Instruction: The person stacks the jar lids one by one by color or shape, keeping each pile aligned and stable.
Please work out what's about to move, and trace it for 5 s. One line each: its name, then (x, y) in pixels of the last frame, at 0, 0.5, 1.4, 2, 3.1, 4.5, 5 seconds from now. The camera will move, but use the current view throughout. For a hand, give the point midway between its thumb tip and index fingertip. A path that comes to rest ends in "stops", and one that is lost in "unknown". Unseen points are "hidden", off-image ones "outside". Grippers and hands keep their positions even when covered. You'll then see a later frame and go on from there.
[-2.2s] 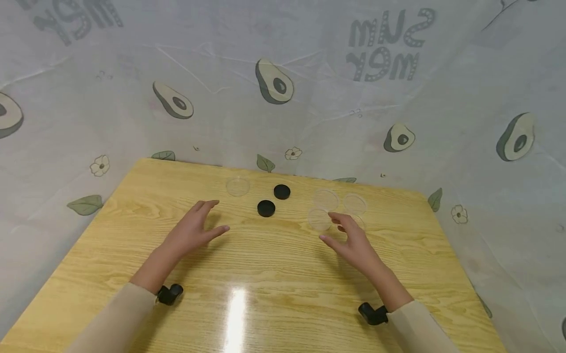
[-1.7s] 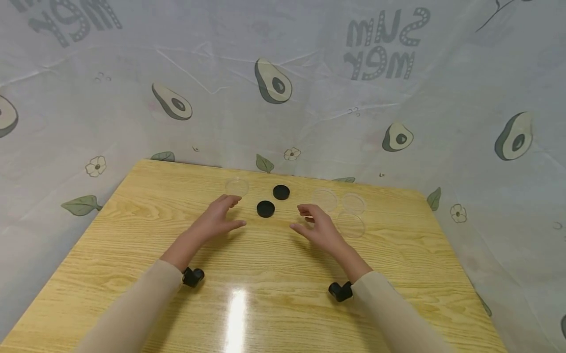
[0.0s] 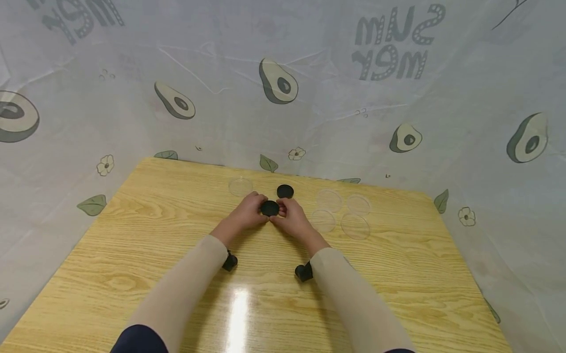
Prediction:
black jar lid: (270, 208) (270, 208) (258, 219) (241, 234) (238, 237) stops
left hand: (273, 209) (273, 210) (263, 221) (244, 236) (241, 241) stops
right hand: (279, 209) (279, 210) (268, 221) (250, 235) (247, 240) (295, 198) (293, 194)

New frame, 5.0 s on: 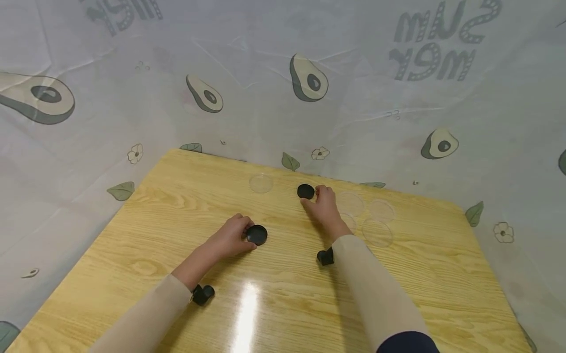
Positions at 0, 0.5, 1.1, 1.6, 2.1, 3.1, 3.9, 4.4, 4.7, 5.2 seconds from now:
black jar lid: (306, 191) (306, 191) (303, 193) (291, 206) (270, 224) (258, 231) stops
right hand: (314, 194) (313, 193) (310, 195) (298, 206) (277, 227) (265, 233) stops

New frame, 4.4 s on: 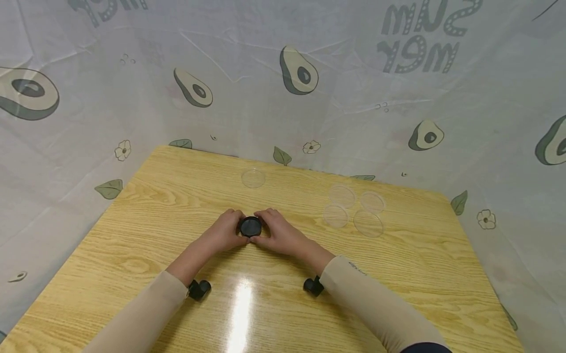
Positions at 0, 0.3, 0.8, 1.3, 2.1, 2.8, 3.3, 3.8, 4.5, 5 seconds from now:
left hand: (253, 233) (252, 233) (252, 233) (252, 233) (236, 219) (244, 182) (254, 177) (254, 177) (257, 182) (256, 182)
right hand: (258, 227) (258, 227) (257, 228) (257, 227) (278, 206) (275, 184) (267, 180) stops

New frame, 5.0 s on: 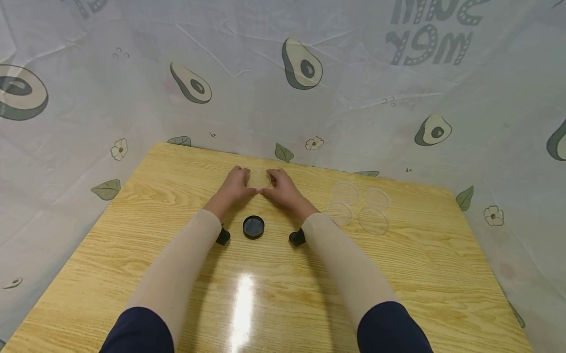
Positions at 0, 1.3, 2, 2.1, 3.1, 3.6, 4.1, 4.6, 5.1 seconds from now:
clear plastic lid: (258, 178) (301, 208) (317, 230) (317, 232) (319, 238) stops
left hand: (258, 180) (300, 208) (315, 231) (315, 232) (317, 239) stops
right hand: (268, 179) (312, 210) (326, 236) (327, 237) (329, 243) (329, 244) (332, 242) (354, 216) (351, 211)

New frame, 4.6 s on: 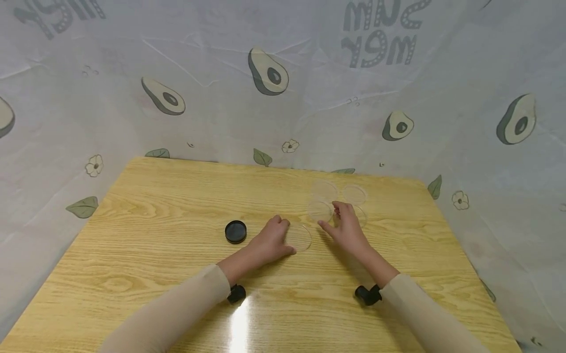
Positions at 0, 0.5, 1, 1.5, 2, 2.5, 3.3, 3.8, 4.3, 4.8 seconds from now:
clear plastic lid: (320, 212) (320, 211) (318, 212) (318, 211) (318, 212) (311, 224) (300, 233) stops
right hand: (331, 212) (329, 208) (326, 208) (325, 209) (325, 209) (318, 222) (306, 233) stops

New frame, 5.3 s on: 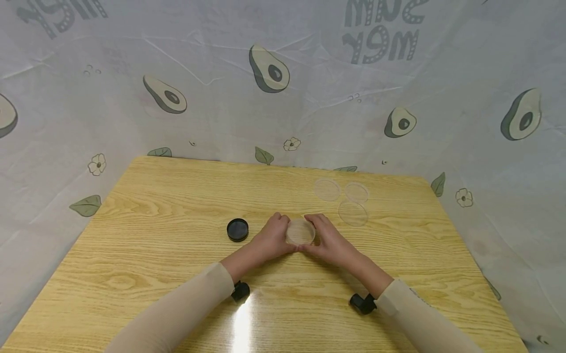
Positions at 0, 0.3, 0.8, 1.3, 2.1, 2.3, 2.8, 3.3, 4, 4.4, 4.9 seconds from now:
right hand: (307, 231) (307, 231) (307, 231) (307, 231) (343, 199) (361, 191) (378, 188) (373, 195) (366, 192) stops

